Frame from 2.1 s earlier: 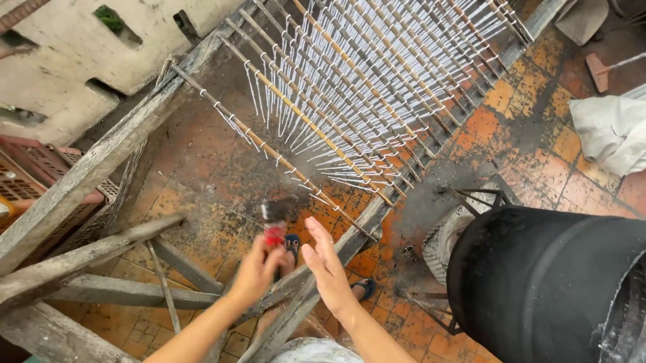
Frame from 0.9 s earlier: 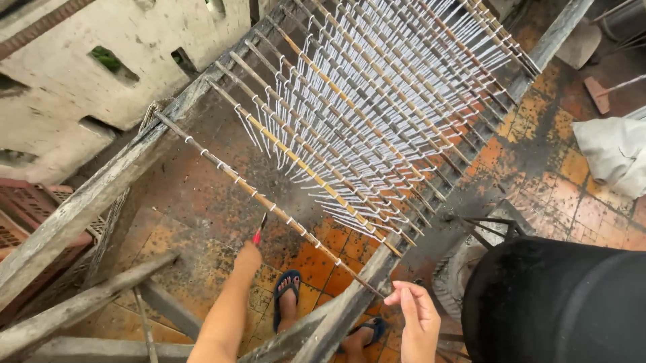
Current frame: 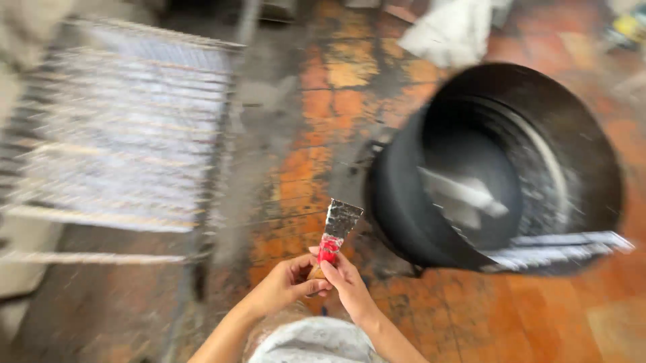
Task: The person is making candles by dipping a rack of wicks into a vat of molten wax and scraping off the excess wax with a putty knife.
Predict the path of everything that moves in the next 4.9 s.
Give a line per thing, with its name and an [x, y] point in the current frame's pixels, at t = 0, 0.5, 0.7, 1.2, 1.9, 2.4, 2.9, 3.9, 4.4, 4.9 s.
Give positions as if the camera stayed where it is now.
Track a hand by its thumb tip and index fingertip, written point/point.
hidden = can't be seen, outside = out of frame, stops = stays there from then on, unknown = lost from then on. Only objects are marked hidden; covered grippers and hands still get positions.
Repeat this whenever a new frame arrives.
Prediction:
putty knife with red handle: [331, 245] outside outside [605, 252] [577, 237] [572, 239] [570, 237] stops
wooden rod with white wicks: [553, 248] [627, 238] [607, 244] [627, 151] [515, 152] [510, 129] [514, 118] [488, 127] [539, 109] [493, 128]
left hand: [325, 283]/[328, 276] [567, 259]/[560, 262] [562, 264]/[551, 255] [579, 169]/[573, 167] [486, 164]/[483, 161] [485, 141]/[483, 138] [490, 126]/[488, 124] [468, 138]/[462, 132] [508, 115]/[506, 112] [470, 133]/[468, 132]
right hand: [322, 262]/[311, 249] [632, 297]/[619, 302] [641, 300]/[625, 306] [595, 249]/[568, 248] [565, 231]/[552, 232] [560, 232]/[547, 233] [558, 231]/[545, 233] [559, 228]/[542, 231] stops

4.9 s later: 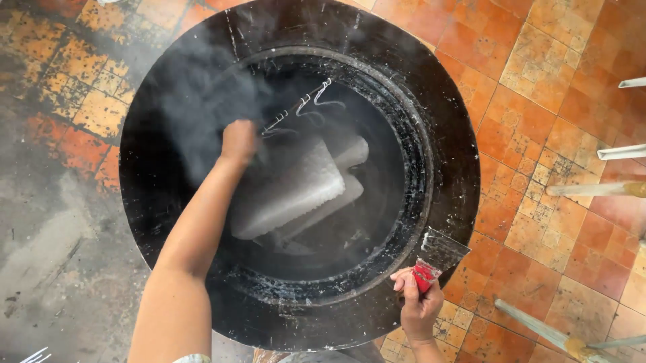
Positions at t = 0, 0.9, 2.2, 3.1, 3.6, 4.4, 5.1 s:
putty knife with red handle: [426, 272] [363, 136] [363, 156] [364, 159] [363, 162] [363, 161] [408, 100]
wooden rod with white wicks: [262, 133] [268, 123] [276, 129] [276, 131] [274, 133] [271, 131] [268, 123]
left hand: [255, 138]/[251, 139] [261, 133]/[259, 128] [272, 137]/[267, 132] [273, 139]/[264, 134] [269, 140]/[262, 137] [267, 137]/[259, 135] [260, 132]/[254, 126]
right hand: [411, 275]/[398, 287] [358, 153]/[364, 152] [359, 173]/[366, 171] [361, 175]/[366, 174] [359, 177]/[364, 177] [360, 177]/[364, 176] [385, 113]/[399, 119]

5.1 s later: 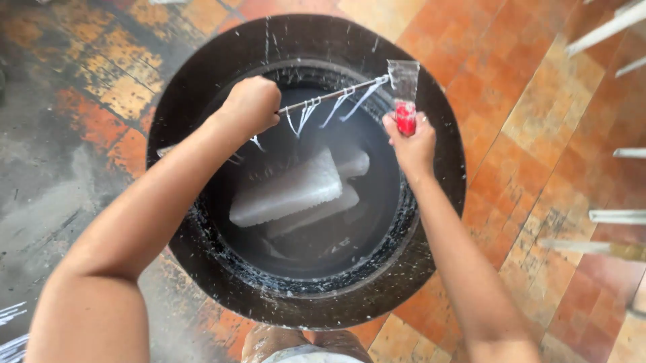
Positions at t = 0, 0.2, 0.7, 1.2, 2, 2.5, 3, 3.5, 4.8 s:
putty knife with red handle: [405, 109] [408, 76] [388, 146] [433, 172] [451, 172] [477, 162] [478, 166] [464, 162] [576, 142]
wooden rod with white wicks: [283, 110] [291, 100] [303, 178] [314, 192] [316, 196] [290, 204] [296, 210] [301, 203] [319, 217]
left hand: [274, 117]/[270, 111] [271, 104]/[261, 107] [294, 186]/[295, 178] [305, 203]/[306, 195] [315, 211]/[308, 197] [221, 238]/[216, 211] [221, 240]/[217, 221] [281, 221]/[282, 211] [95, 282]/[108, 268]
right hand: [384, 117]/[396, 124] [392, 94]/[398, 77] [380, 174]/[389, 158] [429, 201]/[436, 175] [440, 204]/[437, 172] [462, 201]/[461, 165] [463, 205]/[463, 174] [456, 202]/[463, 172] [534, 170]/[537, 153]

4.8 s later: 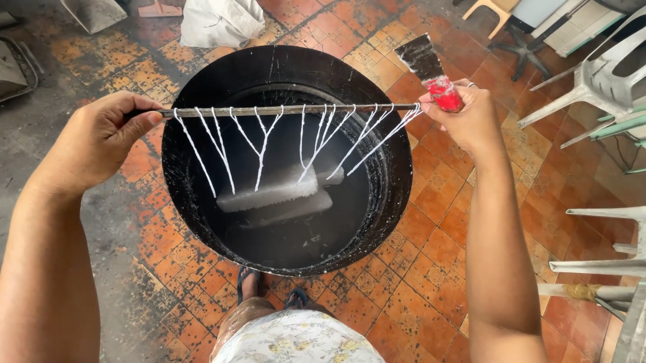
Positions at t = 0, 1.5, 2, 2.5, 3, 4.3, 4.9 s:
putty knife with red handle: [439, 87] [427, 98] [425, 100] [422, 105] [459, 120] [390, 162] [360, 206]
wooden rod with white wicks: [293, 109] [284, 116] [284, 119] [287, 120] [298, 117] [303, 100] [299, 61]
left hand: [157, 117]/[163, 118] [146, 119]/[157, 120] [145, 122]/[156, 121] [151, 123]/[161, 123] [159, 122]/[168, 124] [141, 112]/[145, 110] [117, 78]/[120, 72]
right hand: [421, 104]/[423, 97] [412, 113]/[413, 107] [411, 118]/[413, 112] [409, 121]/[413, 114] [437, 127]/[439, 112] [387, 165]/[393, 175] [361, 205]/[371, 212]

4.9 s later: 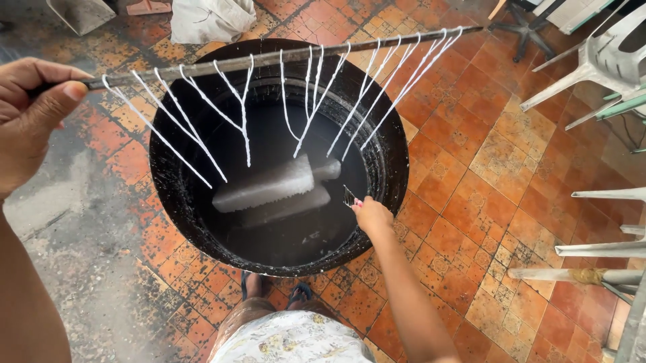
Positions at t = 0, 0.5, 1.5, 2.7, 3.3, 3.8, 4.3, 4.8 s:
putty knife with red handle: [355, 203] [401, 131] [410, 122] [368, 127] [336, 204] [342, 140] [328, 208] [327, 161]
wooden rod with white wicks: [278, 57] [269, 81] [267, 78] [275, 83] [288, 71] [295, 80] [312, 74] [319, 82]
left hand: [81, 87]/[86, 80] [90, 107]/[98, 106] [88, 108]/[94, 105] [101, 116]/[106, 115] [114, 109]/[120, 108] [133, 118]/[141, 117] [143, 115]/[152, 112] [156, 122]/[165, 124]
right hand: [356, 201]/[366, 208] [399, 136]/[401, 143] [407, 132]/[406, 134] [367, 138]/[370, 140] [337, 200]/[345, 208] [340, 151]/[345, 156] [329, 207]/[338, 213] [327, 170]/[332, 172]

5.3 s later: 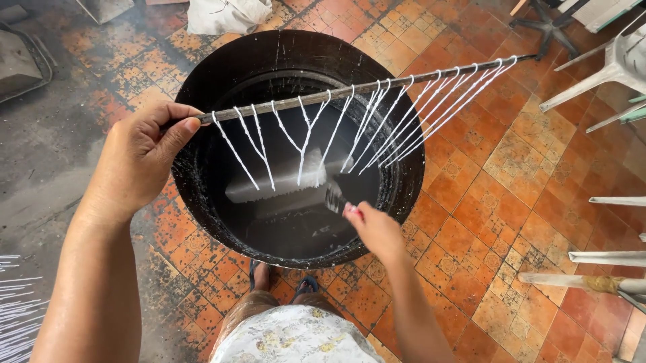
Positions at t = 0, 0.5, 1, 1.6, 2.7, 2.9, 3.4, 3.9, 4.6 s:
putty knife with red handle: [348, 209] [372, 151] [342, 201] [413, 113] [411, 120] [427, 119] [436, 130] [346, 168] [330, 216]
wooden rod with white wicks: [351, 92] [347, 95] [353, 91] [348, 101] [355, 106] [356, 106] [358, 106] [363, 109] [370, 99]
left hand: [194, 121]/[203, 120] [192, 127]/[200, 128] [194, 126]/[201, 126] [200, 130]/[208, 129] [207, 131]/[215, 130] [207, 132]/[216, 129] [209, 134]/[217, 131] [213, 138]/[220, 137] [225, 122]/[231, 122]
right hand: [349, 209]/[355, 223] [369, 163]/[374, 161] [342, 206]/[352, 210] [391, 139]/[382, 120] [387, 141]/[394, 119] [399, 137]/[399, 151] [402, 148]/[411, 106] [337, 174]/[344, 175] [328, 222]/[341, 227]

